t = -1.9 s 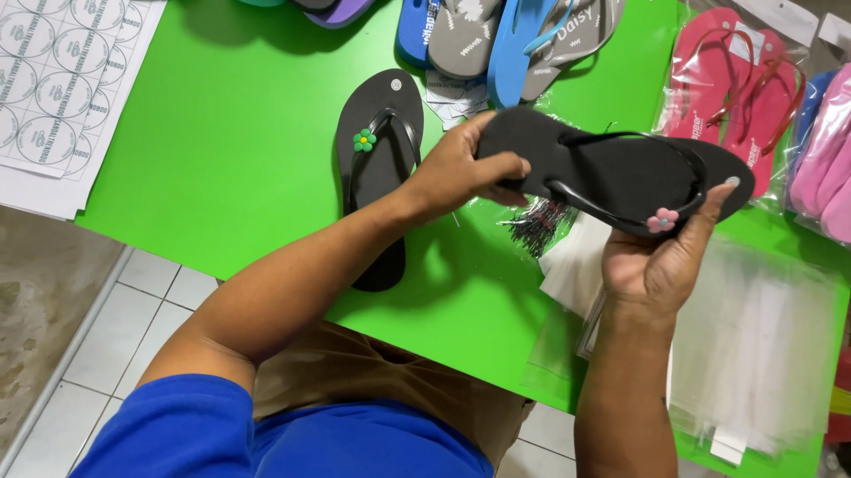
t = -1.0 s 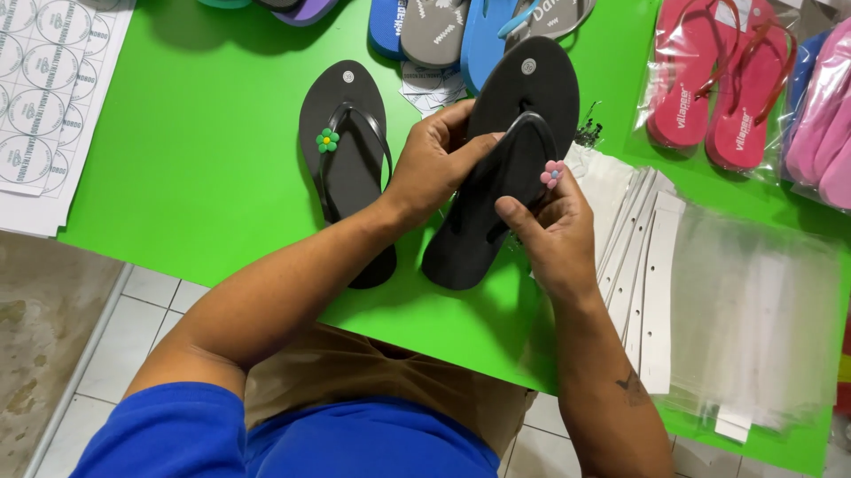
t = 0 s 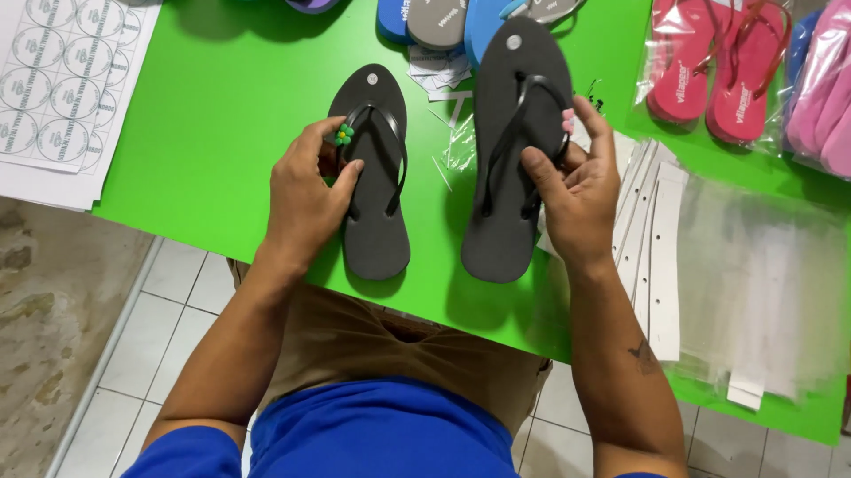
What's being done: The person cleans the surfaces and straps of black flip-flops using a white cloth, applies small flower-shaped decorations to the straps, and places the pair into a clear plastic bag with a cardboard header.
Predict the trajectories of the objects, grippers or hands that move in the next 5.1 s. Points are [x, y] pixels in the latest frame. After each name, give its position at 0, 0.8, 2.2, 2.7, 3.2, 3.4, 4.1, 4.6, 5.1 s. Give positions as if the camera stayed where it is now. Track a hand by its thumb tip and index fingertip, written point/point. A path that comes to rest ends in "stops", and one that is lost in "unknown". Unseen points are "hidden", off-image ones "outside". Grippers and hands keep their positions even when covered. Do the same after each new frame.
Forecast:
black flip-flop with pink flower: [516, 151] [444, 197] [443, 190] stops
black flip-flop with green flower: [371, 173] [366, 192] [372, 189] [369, 180] stops
thin black plastic loop fastener: hidden hidden hidden hidden hidden hidden [591, 82] [602, 56] [620, 60]
left hand: [352, 164]/[341, 119] [336, 152]/[350, 102] [325, 167]/[373, 84] [525, 225]/[560, 188] [539, 237]/[546, 194] stops
right hand: [527, 151]/[579, 99] [455, 216]/[482, 121] [438, 213]/[452, 101] [620, 73]/[616, 69] [573, 98]/[570, 86] [571, 99]/[578, 96] [595, 58]/[604, 57] [626, 37]/[635, 35] [632, 42]/[634, 42]

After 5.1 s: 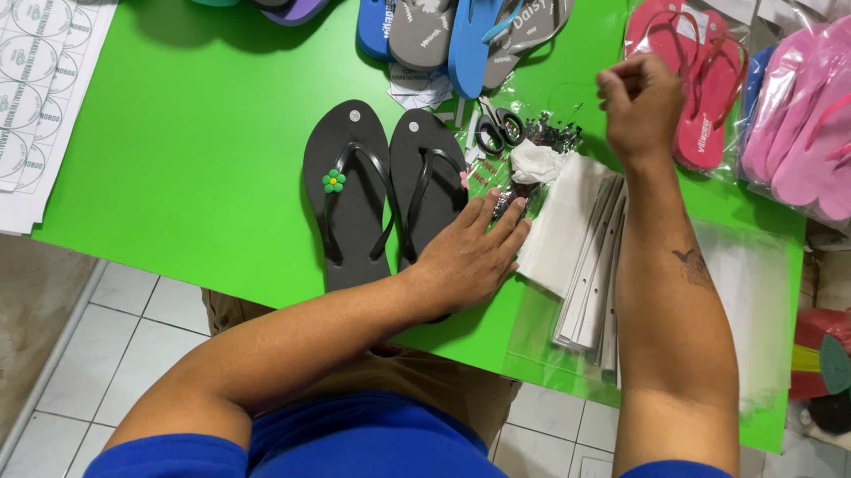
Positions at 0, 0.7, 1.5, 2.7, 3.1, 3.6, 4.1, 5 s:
thin black plastic loop fastener: [597, 90] [646, 52] [534, 149] [404, 208] [403, 202] [418, 185] [416, 178] [412, 182]
left hand: [519, 263]/[527, 220] [519, 265]/[529, 220] [521, 175]/[522, 158] [390, 210]/[382, 192] [378, 207]/[378, 202] [405, 191]/[405, 183] [406, 186]/[406, 179] [404, 184]/[410, 184]
right hand: [609, 74]/[611, 74] [666, 38]/[686, 31] [559, 140]/[591, 105] [416, 194]/[421, 196] [425, 198]/[437, 192] [431, 188]/[438, 186] [427, 180]/[429, 168] [416, 189]/[414, 183]

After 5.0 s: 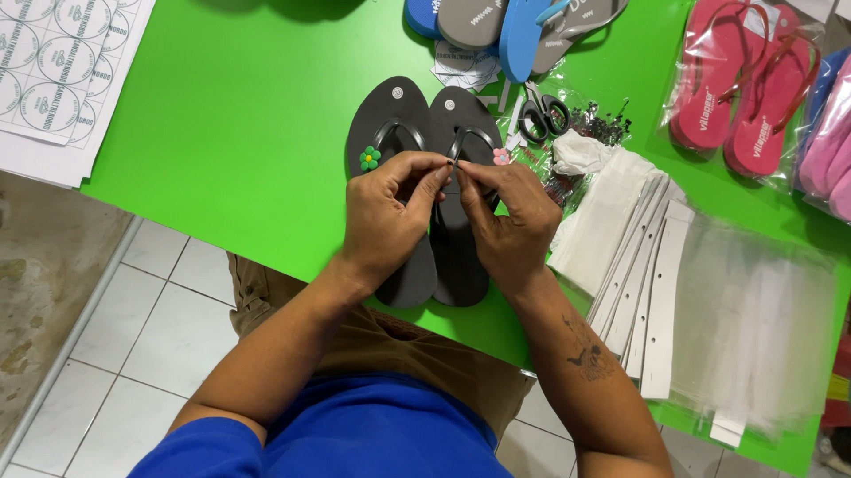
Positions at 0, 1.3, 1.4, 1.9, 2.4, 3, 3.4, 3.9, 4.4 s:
left hand: [445, 164]/[451, 164] [448, 162]/[451, 165] [445, 160]/[448, 164] [446, 162]/[449, 168] [442, 159]/[446, 165] [443, 163]/[450, 164] [441, 162]/[448, 169] [439, 163]/[442, 152] [439, 163]/[429, 117]
right hand: [457, 170]/[457, 164] [460, 169]/[464, 167] [463, 169]/[462, 167] [461, 167]/[454, 170] [455, 167]/[453, 167] [456, 171]/[454, 171] [454, 173]/[451, 172] [462, 172]/[462, 164] [610, 220]/[614, 208]

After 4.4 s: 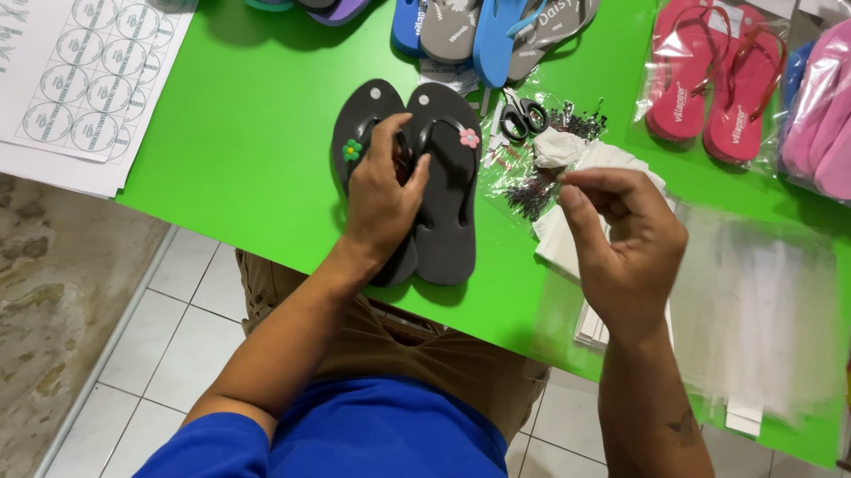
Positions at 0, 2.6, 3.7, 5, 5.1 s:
black flip-flop with pink flower: [445, 183] [446, 73] [446, 73] [515, 78] [530, 100]
black flip-flop with green flower: [372, 179] [381, 42] [381, 42] [434, 57] [448, 76]
clear plastic bag with white header: hidden [544, 229] [388, 212] [366, 205] [366, 205]
left hand: [424, 159]/[410, 116] [371, 131]/[389, 130] [371, 200]/[344, 144] [457, 157]/[434, 137] [474, 185]/[452, 169]
right hand: [569, 187]/[573, 177] [813, 402]/[797, 377] [424, 248]/[448, 193] [494, 181]/[495, 184] [496, 206]/[501, 206]

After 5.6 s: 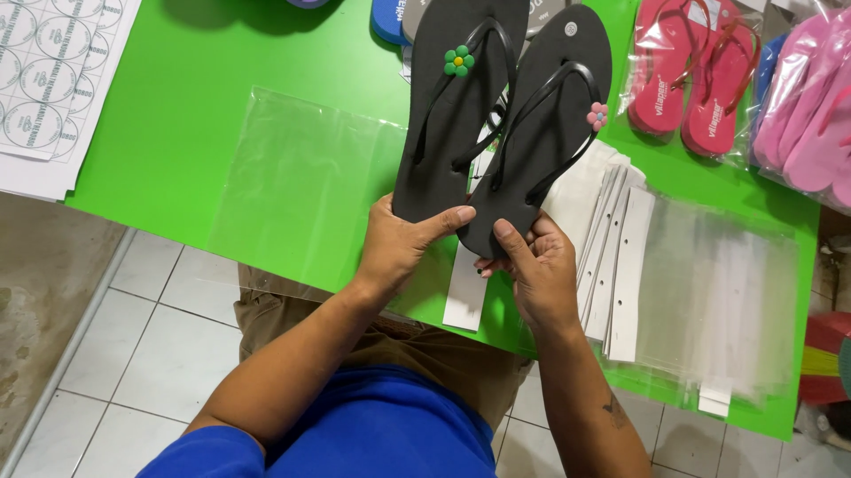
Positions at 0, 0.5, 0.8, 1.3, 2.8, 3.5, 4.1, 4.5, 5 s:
black flip-flop with pink flower: [539, 133] [537, 137] [538, 138] [539, 165] [476, 236] [508, 254] [551, 268] [556, 269] [561, 270]
black flip-flop with green flower: [455, 96] [455, 99] [456, 102] [467, 117] [491, 150] [528, 163] [563, 181] [564, 187] [567, 187]
left hand: [482, 212]/[458, 200] [474, 217]/[452, 201] [470, 220]/[450, 206] [457, 244]/[439, 227] [397, 183]/[401, 196] [431, 186]/[432, 195] [463, 193]/[453, 217] [465, 195]/[457, 218] [475, 193]/[469, 214]
right hand: [501, 223]/[501, 222] [500, 225]/[500, 226] [499, 226]/[501, 229] [609, 198]/[546, 180] [591, 157]/[581, 160] [625, 182]/[603, 178] [647, 211]/[622, 202] [649, 214]/[633, 195] [648, 219]/[626, 220]

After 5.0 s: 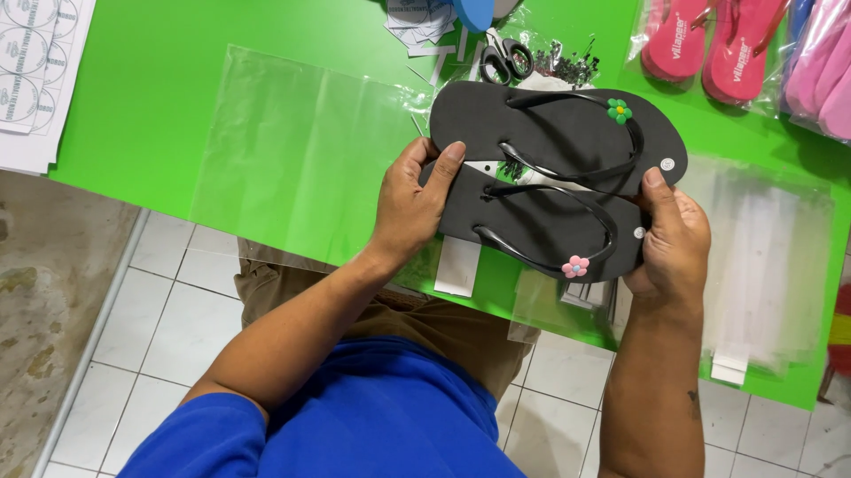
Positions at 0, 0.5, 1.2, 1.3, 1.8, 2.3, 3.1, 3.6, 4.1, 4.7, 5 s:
black flip-flop with pink flower: [543, 223] [549, 227] [565, 233] [582, 217] [662, 240] [592, 270] [558, 239] [507, 231] [483, 240] [477, 215] [468, 223]
black flip-flop with green flower: [558, 135] [569, 136] [596, 141] [624, 140] [708, 170] [598, 189] [598, 157] [527, 164] [488, 161] [494, 140] [473, 146]
clear plastic bag with white header: [339, 170] [339, 170] [339, 170] [339, 170] [342, 172] [341, 172] [344, 158] [339, 158] [343, 154] [364, 110] [348, 103]
left hand: [458, 148]/[455, 171] [461, 155]/[460, 170] [485, 153]/[478, 176] [470, 145]/[473, 151] [488, 214]/[470, 181] [466, 204]/[455, 169] [445, 189]/[466, 146] [464, 186]/[488, 138] [477, 183]/[507, 135] [439, 207]/[455, 131] [446, 205]/[464, 134]
right hand: [653, 170]/[631, 173] [653, 179]/[651, 155] [685, 185]/[686, 153] [710, 191]/[709, 165] [782, 237]/[776, 238] [692, 213]/[677, 204] [683, 187]/[693, 161] [615, 189]/[617, 176] [550, 202]/[556, 183] [538, 208]/[585, 159] [516, 235]/[571, 163]

